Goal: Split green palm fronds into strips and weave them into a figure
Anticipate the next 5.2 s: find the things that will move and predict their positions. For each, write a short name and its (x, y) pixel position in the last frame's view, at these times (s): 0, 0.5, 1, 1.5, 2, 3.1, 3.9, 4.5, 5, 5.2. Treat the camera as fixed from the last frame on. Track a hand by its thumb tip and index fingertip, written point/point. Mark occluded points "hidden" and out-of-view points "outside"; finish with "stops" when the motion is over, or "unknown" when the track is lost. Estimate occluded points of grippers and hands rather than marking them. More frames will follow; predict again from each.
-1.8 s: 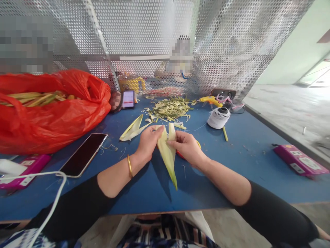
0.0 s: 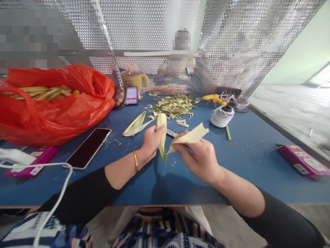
pale green palm frond: (162, 136) (160, 136) (174, 148) (179, 162) (179, 167) (176, 167) (173, 162) (169, 160) stops
narrow palm leaf strip: (190, 137) (212, 113) (204, 142) stops
left hand: (166, 125)/(164, 131) (165, 123)/(161, 132) (181, 135)/(178, 138) (180, 132)/(175, 134) (179, 135)/(177, 138) (177, 134)/(176, 138) (178, 131)/(174, 139) (174, 130)/(172, 137) (171, 129)/(168, 135) (170, 131)/(169, 135)
right hand: (176, 144)/(171, 147) (205, 120)/(206, 122) (188, 121)/(187, 124) (175, 136)/(179, 136) (174, 137)/(178, 136) (171, 137)/(178, 138) (170, 136)/(177, 138) (169, 139)/(176, 141) (168, 142)/(174, 140) (170, 140)/(176, 142)

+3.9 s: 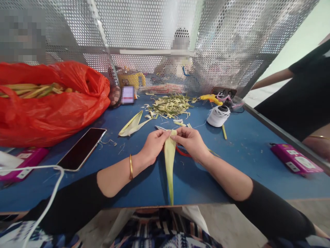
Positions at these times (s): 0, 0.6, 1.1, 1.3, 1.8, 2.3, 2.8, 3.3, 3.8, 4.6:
pale green palm frond: (170, 163) (166, 161) (165, 159) (165, 158) (165, 158) (165, 155) (163, 156) (164, 151) (164, 146) (162, 139)
left hand: (175, 131)/(171, 139) (171, 130)/(169, 137) (168, 129)/(165, 135) (167, 131)/(166, 135) (168, 129)/(166, 135) (166, 128)/(164, 134) (165, 126)/(163, 132) (171, 130)/(167, 139) (169, 125)/(165, 138) (167, 124)/(161, 137)
right hand: (167, 136)/(174, 138) (166, 139)/(173, 140) (165, 142)/(171, 140) (167, 140)/(173, 142) (166, 142)/(172, 142) (162, 147)/(166, 145) (164, 147)/(167, 145) (166, 142)/(169, 141) (160, 145)/(167, 144) (164, 147)/(167, 145)

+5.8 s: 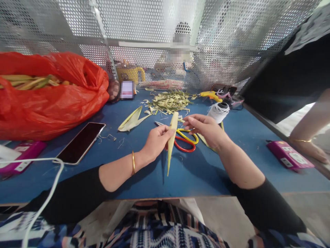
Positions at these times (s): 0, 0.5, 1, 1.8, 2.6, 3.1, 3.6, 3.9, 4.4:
pale green palm frond: (172, 140) (177, 157) (176, 158) (177, 162) (171, 160) (170, 160) (171, 157) (178, 151) (175, 152)
left hand: (175, 130)/(173, 136) (177, 131)/(176, 132) (176, 131)/(175, 133) (174, 133)/(176, 136) (172, 131)/(173, 134) (171, 130)/(171, 134) (169, 128)/(169, 130) stops
right hand: (186, 118)/(184, 121) (172, 134)/(178, 132) (170, 136)/(176, 132) (171, 134)/(177, 134) (169, 133)/(176, 134) (167, 135)/(175, 135) (166, 137)/(173, 136) (170, 131)/(175, 132) (169, 131)/(174, 133)

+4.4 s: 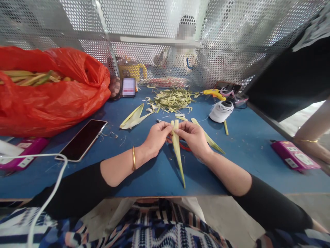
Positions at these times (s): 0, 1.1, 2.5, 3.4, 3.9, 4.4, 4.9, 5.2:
pale green palm frond: (177, 151) (173, 148) (173, 143) (172, 138) (176, 133) (175, 129) stops
right hand: (172, 129)/(177, 131) (170, 134)/(174, 134) (169, 134)/(176, 134) (168, 137)/(175, 137) (172, 132)/(177, 133) (171, 131)/(177, 133) (171, 131)/(178, 133) (168, 135)/(175, 135)

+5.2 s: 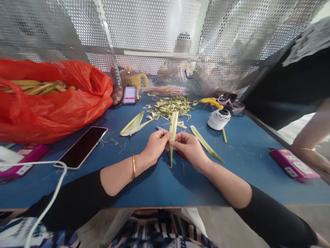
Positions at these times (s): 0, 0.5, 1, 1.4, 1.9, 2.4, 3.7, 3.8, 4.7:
pale green palm frond: (172, 137) (174, 136) (173, 136) (175, 134) (173, 137) (174, 136) (170, 137) (170, 137) (182, 129)
right hand: (167, 143)/(174, 142) (170, 140)/(177, 141) (169, 140)/(175, 141) (172, 138)/(177, 140) (168, 142)/(175, 141) (170, 140)/(177, 140) (172, 142)/(177, 142) (173, 147)/(179, 145) (177, 135)/(185, 139)

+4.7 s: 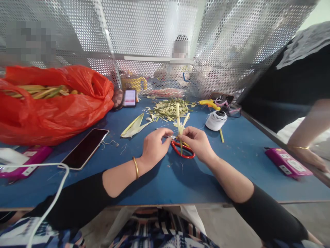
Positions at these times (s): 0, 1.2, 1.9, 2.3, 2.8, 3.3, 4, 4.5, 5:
pale green palm frond: (180, 130) (160, 126) (158, 130) (165, 122) (162, 124) (167, 126) (172, 144) (174, 142) (171, 134)
wider palm leaf strip: (201, 144) (201, 144) (201, 144) (201, 144) (201, 144) (205, 148) (179, 134) (181, 137) (178, 140)
left hand: (170, 138)/(174, 134) (167, 127)/(172, 130) (156, 121)/(160, 123) (175, 130)/(181, 133) (165, 133)/(167, 134) (168, 135)/(173, 140) (178, 145)/(183, 149) (179, 148)/(182, 152) (174, 142)/(176, 144)
right hand: (176, 136)/(183, 139) (169, 145)/(175, 151) (166, 148)/(171, 154) (169, 139)/(176, 150) (192, 136)/(194, 137) (197, 137)/(196, 139) (182, 142)/(180, 148) (179, 143)/(177, 150) (178, 140)/(174, 140)

